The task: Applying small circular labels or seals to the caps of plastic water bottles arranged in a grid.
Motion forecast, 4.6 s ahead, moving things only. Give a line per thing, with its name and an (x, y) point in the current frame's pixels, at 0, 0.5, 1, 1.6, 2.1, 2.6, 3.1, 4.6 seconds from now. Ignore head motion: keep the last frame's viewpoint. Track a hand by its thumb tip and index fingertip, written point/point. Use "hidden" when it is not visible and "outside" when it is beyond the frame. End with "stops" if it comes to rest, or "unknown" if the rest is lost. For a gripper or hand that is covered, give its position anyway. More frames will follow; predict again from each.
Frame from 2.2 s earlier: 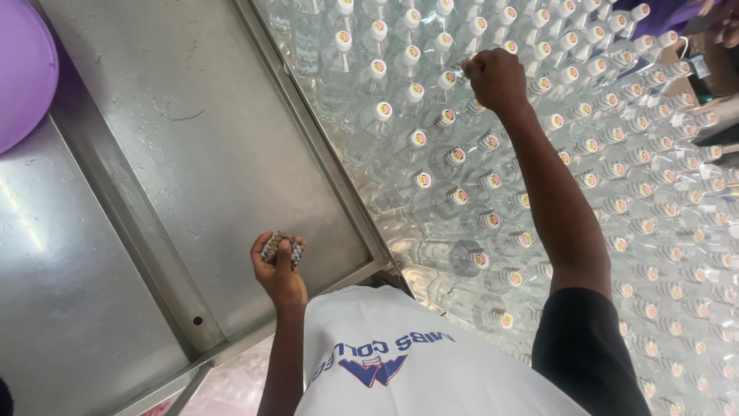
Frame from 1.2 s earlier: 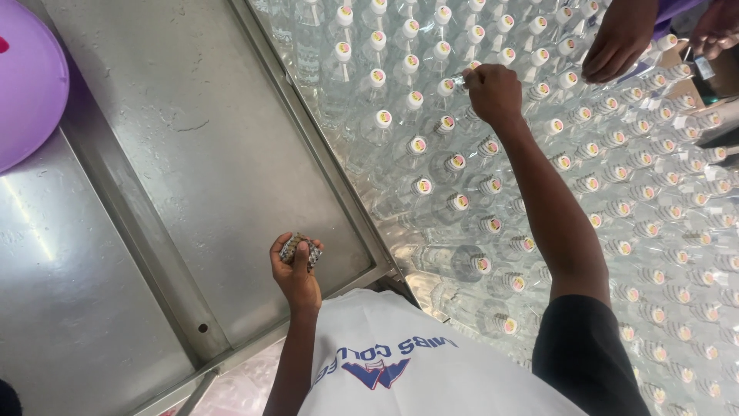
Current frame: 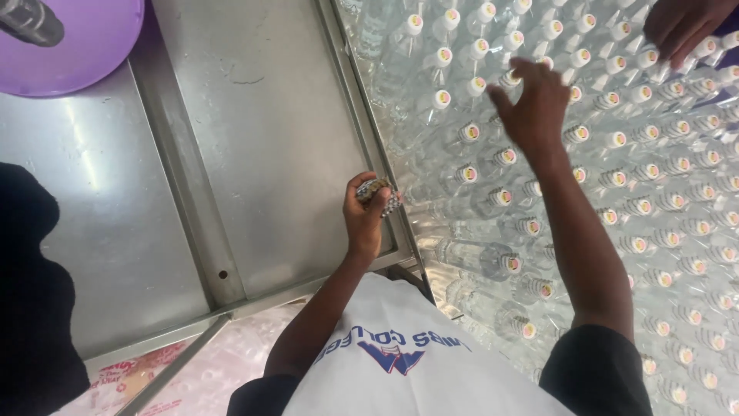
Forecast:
bunch of printed plastic seals: (378, 195) (375, 201) (373, 193) (356, 227) (316, 226) (320, 197) (352, 182) (318, 199)
clear printed cap seal: hidden (376, 183) (378, 170) (469, 50) (447, 55) (443, 58) (443, 58) hidden
clear printed cap seal: hidden hidden hidden hidden hidden hidden (351, 167) (423, 24)
left hand: (387, 191)/(373, 177) (376, 195)/(372, 175) (373, 189)/(364, 172) (347, 228)/(346, 205) (309, 227)/(309, 206) (316, 198)/(306, 179) (353, 181)/(334, 161) (321, 197)/(303, 187)
right hand: (490, 89)/(510, 64) (389, 190)/(380, 178) (387, 170)/(379, 159) (468, 40)/(473, 54) (446, 47)/(450, 58) (429, 70)/(453, 27) (362, 168)/(366, 163) (406, 32)/(423, 25)

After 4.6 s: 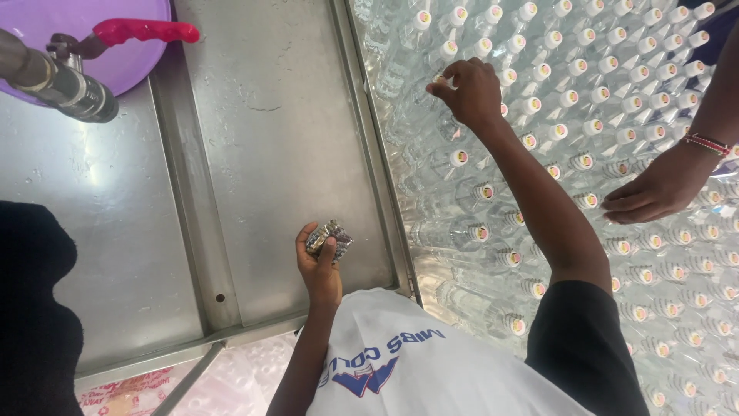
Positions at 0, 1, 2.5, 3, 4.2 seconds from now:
bunch of printed plastic seals: (328, 240) (369, 209) (344, 227) (356, 222) (381, 213)
clear printed cap seal: (446, 82) (468, 117) hidden hidden hidden
clear printed cap seal: hidden (401, 192) (475, 77) (473, 80) hidden
left hand: (332, 239)/(314, 226) (376, 209)/(354, 192) (349, 227)/(330, 212) (361, 220)/(343, 205) (387, 213)/(366, 194)
right hand: (428, 86)/(444, 80) (406, 182)/(406, 179) (466, 68)/(481, 93) (465, 79)/(483, 94) (404, 203)/(400, 199)

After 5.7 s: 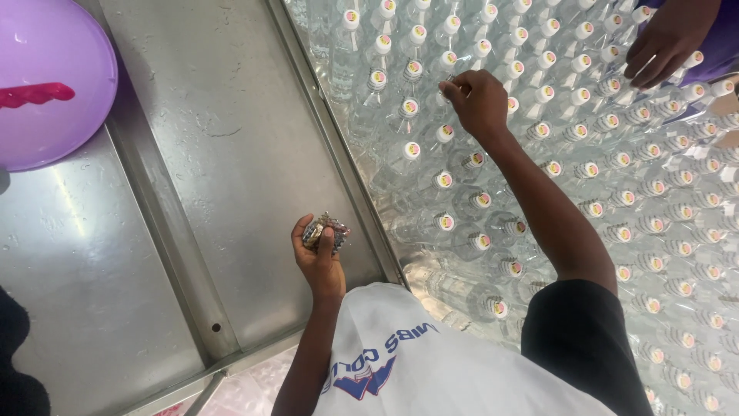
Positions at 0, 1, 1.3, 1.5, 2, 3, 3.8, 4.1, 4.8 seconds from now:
bunch of printed plastic seals: (324, 233) (349, 220) (364, 217) (347, 231) (307, 272) (329, 255) (375, 225) (377, 224) (364, 224)
clear printed cap seal: hidden hidden (377, 204) (432, 124) (493, 70) (477, 82) hidden hidden hidden
clear printed cap seal: hidden hidden hidden hidden hidden hidden (392, 217) (392, 212) (462, 132)
left hand: (328, 231)/(310, 218) (358, 216)/(336, 201) (368, 216)/(347, 198) (353, 225)/(333, 208) (312, 278)/(308, 258) (334, 260)/(330, 240) (384, 225)/(366, 206) (389, 223)/(371, 206) (372, 223)/(358, 210)
right hand: (442, 83)/(449, 94) (385, 183)/(387, 170) (383, 198)/(381, 195) (438, 122)/(436, 118) (496, 57)/(507, 84) (458, 94)/(480, 69) (388, 208)/(386, 204) (389, 211)/(390, 206) (462, 121)/(471, 126)

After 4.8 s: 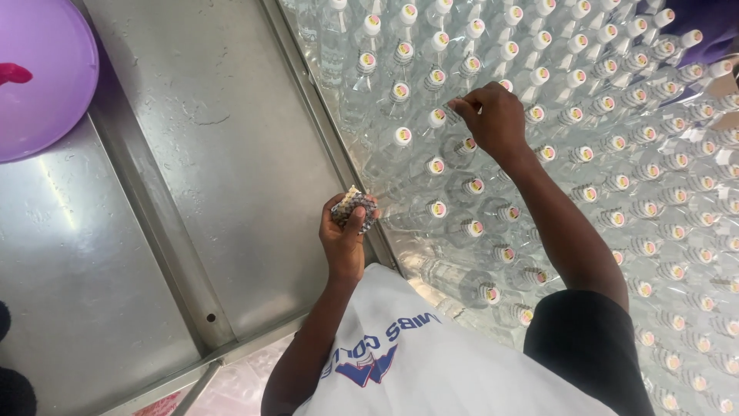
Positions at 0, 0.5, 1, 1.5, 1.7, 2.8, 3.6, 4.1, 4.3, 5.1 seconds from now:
bunch of printed plastic seals: (353, 209) (350, 209) (352, 210) (365, 213) (360, 215) (355, 205) (347, 216) (353, 214) (343, 215) (310, 241)
clear printed cap seal: (451, 112) (437, 114) (433, 80) (433, 80) (433, 80) (433, 80) (433, 80) (433, 80) (433, 80) hidden
clear printed cap seal: hidden hidden hidden (374, 200) (389, 180) (422, 127) (404, 136) stops
clear printed cap seal: hidden hidden hidden hidden hidden hidden hidden (364, 199) (383, 154) (524, 33)
left hand: (361, 208)/(348, 194) (358, 208)/(344, 194) (359, 208)/(346, 195) (377, 211)/(362, 193) (374, 211)/(360, 195) (366, 198)/(354, 186) (357, 209)/(346, 198) (361, 208)/(349, 196) (355, 209)/(342, 198) (316, 235)/(305, 228)
right hand: (453, 102)/(462, 108) (428, 120)/(441, 110) (426, 131)/(440, 110) (374, 200)/(372, 196) (397, 168)/(396, 169) (424, 118)/(431, 126) (397, 143)/(405, 130) (367, 198)/(366, 196) (385, 153)/(390, 150) (533, 19)/(548, 50)

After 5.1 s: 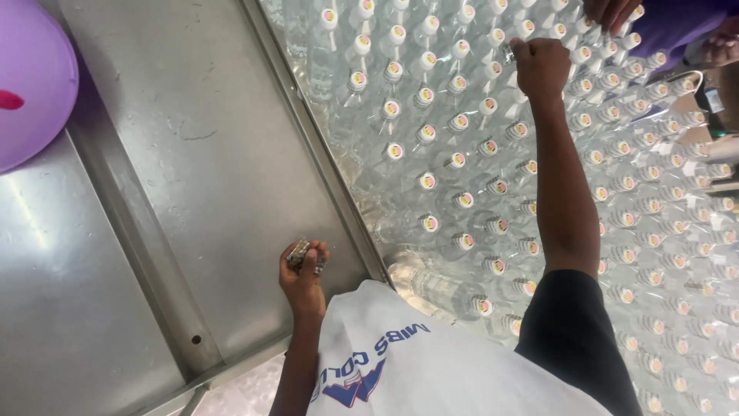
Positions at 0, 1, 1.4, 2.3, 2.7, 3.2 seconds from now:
bunch of printed plastic seals: (306, 257) (310, 255) (372, 228) (295, 274) (307, 271) (321, 264)
clear printed cap seal: (508, 52) (492, 72) hidden hidden hidden hidden
clear printed cap seal: hidden hidden (381, 227) (510, 100) (495, 98) (487, 105)
left hand: (312, 250)/(301, 244) (320, 249)/(307, 241) (386, 227)/(373, 210) (299, 277)/(286, 258) (311, 275)/(299, 258) (331, 266)/(320, 252)
right hand: (516, 39)/(531, 69) (475, 76)/(501, 52) (386, 230)/(390, 223) (511, 84)/(534, 107) (495, 82)/(517, 109) (473, 106)/(493, 97)

